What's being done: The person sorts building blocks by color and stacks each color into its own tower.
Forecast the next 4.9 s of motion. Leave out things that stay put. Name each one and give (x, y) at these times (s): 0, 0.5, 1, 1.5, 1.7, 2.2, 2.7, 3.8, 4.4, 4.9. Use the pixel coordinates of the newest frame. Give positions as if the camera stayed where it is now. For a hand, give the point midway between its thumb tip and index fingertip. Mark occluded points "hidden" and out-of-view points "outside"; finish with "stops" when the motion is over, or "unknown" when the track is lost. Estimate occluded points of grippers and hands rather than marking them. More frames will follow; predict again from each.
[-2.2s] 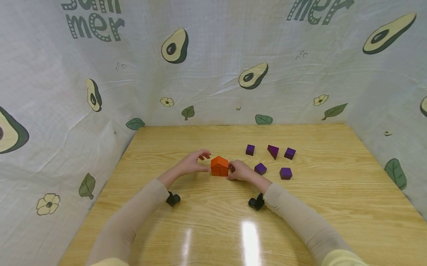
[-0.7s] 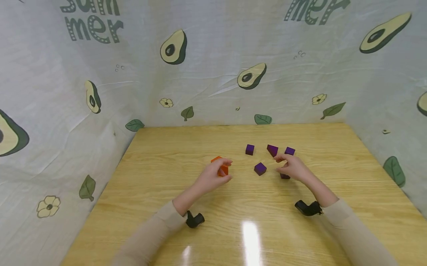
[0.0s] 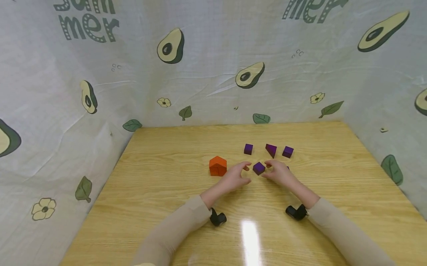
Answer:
purple cube block: (286, 171) (286, 171) (286, 171) (286, 171) (286, 171) (285, 172) (284, 173) (273, 171) (265, 170) (264, 170)
right hand: (266, 170) (260, 168) (259, 169) (258, 170) (258, 171) (262, 167) (287, 169) (277, 172) (269, 171) (267, 171)

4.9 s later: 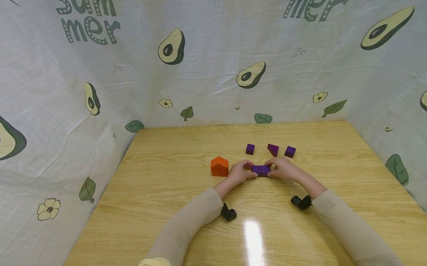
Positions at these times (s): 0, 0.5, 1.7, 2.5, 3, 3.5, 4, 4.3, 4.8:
right hand: (269, 171) (269, 171) (269, 171) (269, 170) (281, 153) (298, 147) (297, 149) (296, 150) (295, 153)

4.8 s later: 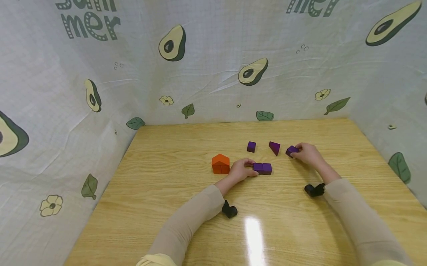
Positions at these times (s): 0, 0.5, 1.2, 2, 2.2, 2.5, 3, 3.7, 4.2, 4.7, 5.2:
purple cube block: (292, 151) (292, 153) (290, 155) (278, 160) (276, 160) (274, 159) (263, 163) (258, 164) stops
right hand: (297, 151) (297, 154) (295, 156) (283, 160) (282, 160) (280, 160) (268, 163) (264, 165) stops

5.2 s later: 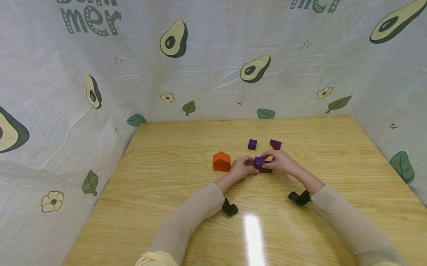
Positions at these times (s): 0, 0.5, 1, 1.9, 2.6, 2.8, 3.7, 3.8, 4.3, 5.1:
purple cube block: (252, 144) (252, 144) (252, 144) (252, 144) (252, 144) (252, 144) (253, 144) (254, 145) (261, 144) (272, 156)
right hand: (265, 163) (265, 163) (265, 163) (269, 156) (261, 142) (258, 144) (258, 145) (258, 145) (265, 145) (278, 156)

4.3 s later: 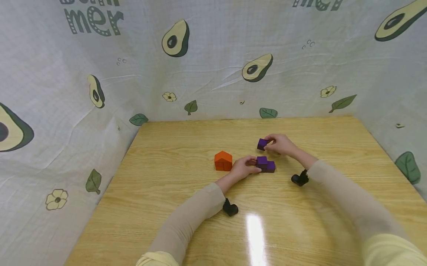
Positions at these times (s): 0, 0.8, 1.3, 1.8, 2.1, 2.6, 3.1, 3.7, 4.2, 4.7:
purple cube block: (263, 144) (274, 156) (272, 161) stops
right hand: (267, 145) (280, 156) (279, 162) (278, 163) (278, 163) (277, 164) (278, 164) (277, 164) (281, 167) (278, 169)

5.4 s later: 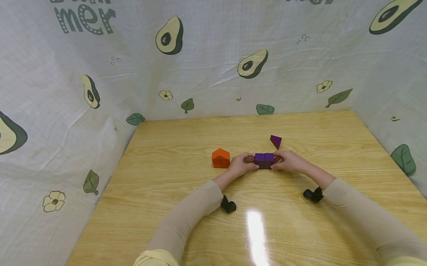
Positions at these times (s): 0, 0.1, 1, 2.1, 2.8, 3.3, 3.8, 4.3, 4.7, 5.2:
purple triangular block: (276, 141) (276, 141) (276, 141) (275, 142) (274, 145) (275, 147) (274, 145) (271, 147) (266, 151) (263, 155)
right hand: (274, 163) (275, 164) (275, 165) (278, 140) (276, 143) (278, 146) (279, 145) (276, 145) (272, 151) (269, 154)

